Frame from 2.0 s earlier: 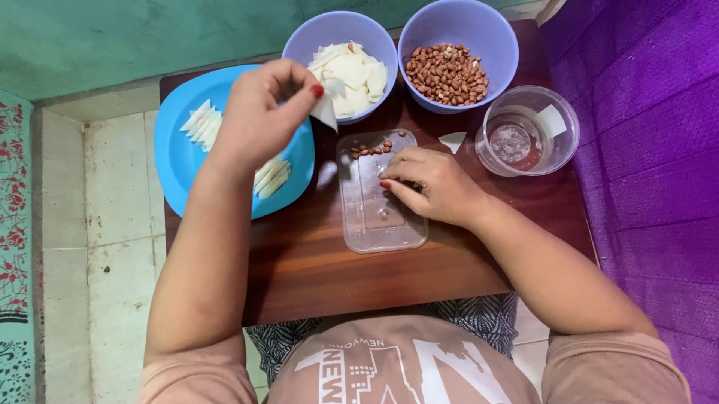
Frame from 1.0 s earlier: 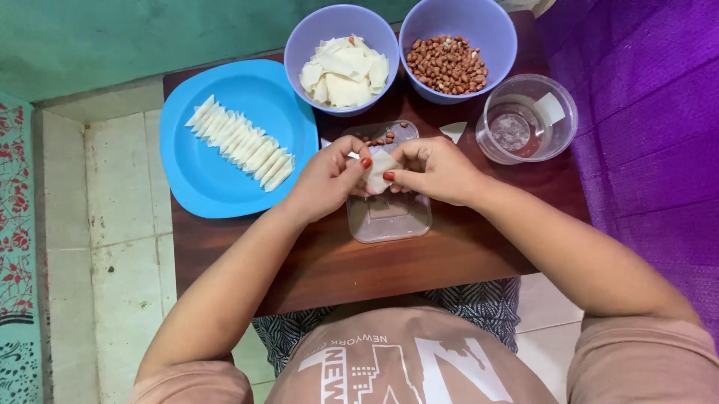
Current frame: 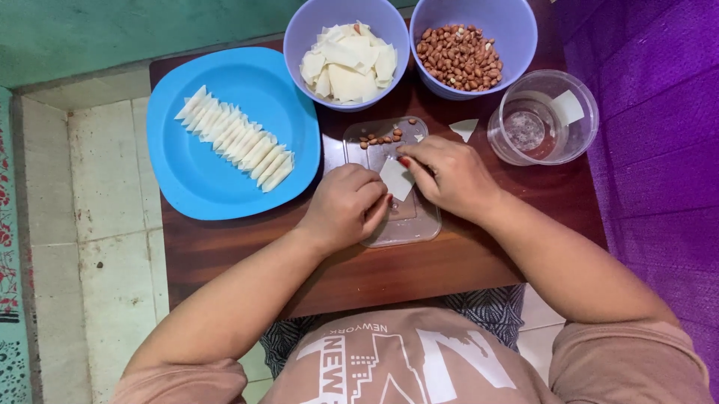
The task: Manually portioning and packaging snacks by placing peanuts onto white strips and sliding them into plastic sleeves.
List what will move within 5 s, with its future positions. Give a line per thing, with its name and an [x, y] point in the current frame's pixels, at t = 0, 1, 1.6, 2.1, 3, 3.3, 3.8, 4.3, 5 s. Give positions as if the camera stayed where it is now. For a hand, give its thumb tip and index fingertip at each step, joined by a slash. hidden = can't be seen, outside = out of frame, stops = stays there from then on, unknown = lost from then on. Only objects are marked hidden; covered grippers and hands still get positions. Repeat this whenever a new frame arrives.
reddish-brown peanut: [411, 120] [411, 120] [415, 130] [414, 136] hidden hidden hidden hidden hidden
right hand: [408, 159]/[402, 155] [423, 140]/[421, 131] [423, 128]/[420, 124] [423, 137]/[421, 135] [398, 190]/[399, 189] [396, 186]/[400, 188] [398, 185]/[400, 185] [402, 196]/[403, 189] [403, 187]/[402, 186]

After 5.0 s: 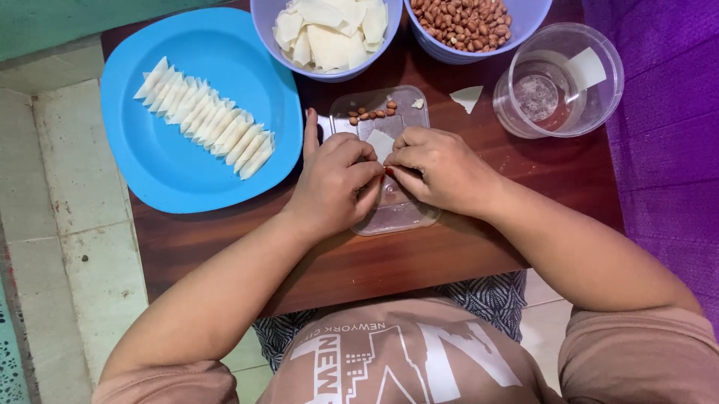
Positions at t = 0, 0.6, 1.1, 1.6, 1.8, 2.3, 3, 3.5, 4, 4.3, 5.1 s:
left hand: [379, 173]/[378, 174] [381, 173]/[379, 169] [382, 172]/[376, 167] [383, 164]/[379, 163] [380, 160]/[378, 161] [382, 162]/[379, 160] [381, 156]/[378, 157] [382, 151]/[377, 155] [384, 152]/[380, 153] [383, 148]/[381, 149] [382, 146]/[376, 148]
right hand: [395, 168]/[395, 167] [407, 167]/[397, 169] [404, 162]/[396, 159] [399, 168]/[401, 161] [398, 167]/[398, 161] [399, 161]/[395, 160] [410, 149]/[404, 155] [400, 157]/[401, 156] [396, 159]/[399, 153] [394, 157]/[402, 153] [396, 150]/[400, 150]

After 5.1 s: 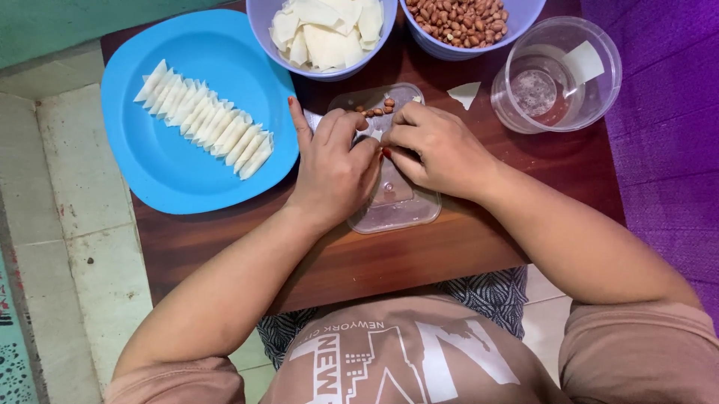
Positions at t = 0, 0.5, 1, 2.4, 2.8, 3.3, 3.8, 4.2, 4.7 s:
white pastry wrapper: [379, 143] [379, 141] [380, 144] [380, 148] [379, 154] [395, 155] [389, 152] [371, 163] [362, 147]
left hand: [379, 143]/[372, 145] [376, 145]/[368, 147] [377, 148]/[371, 146] [375, 150]/[374, 145] [373, 155]/[376, 143] [383, 165]/[404, 150] [381, 157]/[389, 136] [381, 163]/[381, 133] [355, 154]/[371, 129]
right hand: [393, 147]/[396, 147] [389, 149]/[398, 146] [388, 153]/[399, 145] [386, 154]/[389, 146] [387, 156]/[390, 151] [396, 160]/[398, 161] [392, 158]/[388, 147] [391, 154]/[387, 156] [387, 154]/[379, 138]

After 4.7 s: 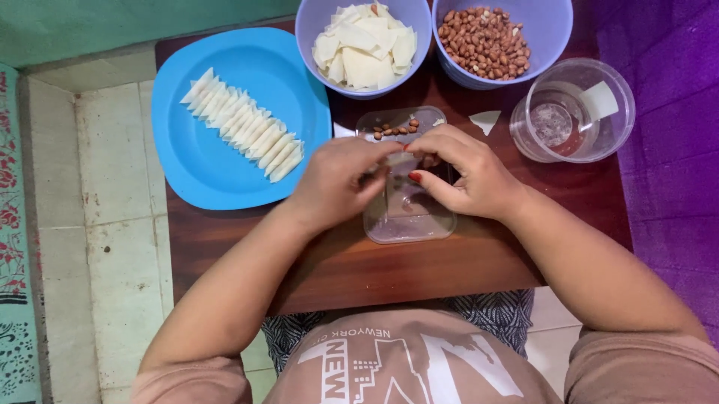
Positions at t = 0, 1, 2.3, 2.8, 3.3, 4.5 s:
white pastry wrapper: [392, 160] hidden [368, 172] [386, 206] [389, 178] [393, 166]
left hand: [384, 166]/[402, 144] [208, 107]/[220, 97] [342, 177]/[339, 163] [373, 205]/[369, 190] [405, 201]/[398, 177] [391, 175]/[393, 169]
right hand: [415, 169]/[409, 153] [411, 174]/[405, 165] [403, 191]/[396, 161] [392, 198]/[388, 196] [412, 173]/[406, 174] [405, 184]/[403, 172]

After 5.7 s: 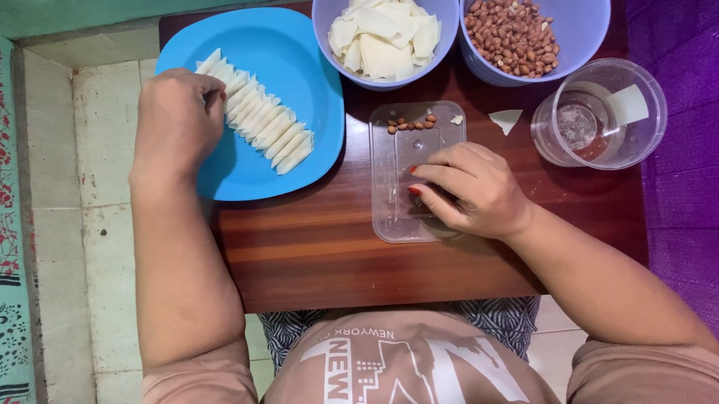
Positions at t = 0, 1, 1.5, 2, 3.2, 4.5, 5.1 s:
white pastry wrapper: hidden hidden hidden hidden [395, 13] [406, 175] [414, 169]
left hand: [213, 98]/[218, 85] [216, 103]/[224, 87] [288, 100]/[295, 83] [328, 106]/[332, 104] [384, 5]/[387, 5] [385, 174]/[397, 161] [427, 212]/[415, 183]
right hand: [418, 183]/[421, 173] [467, 139]/[457, 122] [468, 137]/[468, 117] [455, 148]/[437, 135] [455, 159]/[445, 139] [420, 165]/[408, 142] [442, 118]/[428, 113]

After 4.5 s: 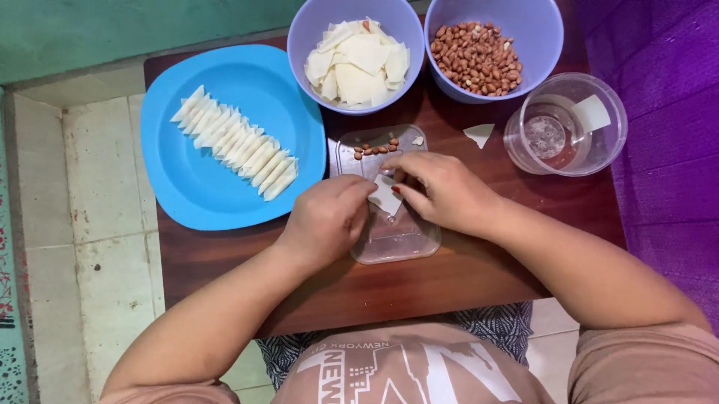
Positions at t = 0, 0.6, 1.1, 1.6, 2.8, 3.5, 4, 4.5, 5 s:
left hand: [365, 195]/[376, 183] [408, 229]/[395, 202] [391, 208]/[388, 194] [383, 202]/[377, 194] [388, 206]/[383, 197] stops
right hand: [398, 185]/[385, 165] [415, 141]/[402, 138] [408, 143]/[398, 137] [403, 141]/[398, 140] [400, 194]/[404, 193] [397, 199]/[399, 194] stops

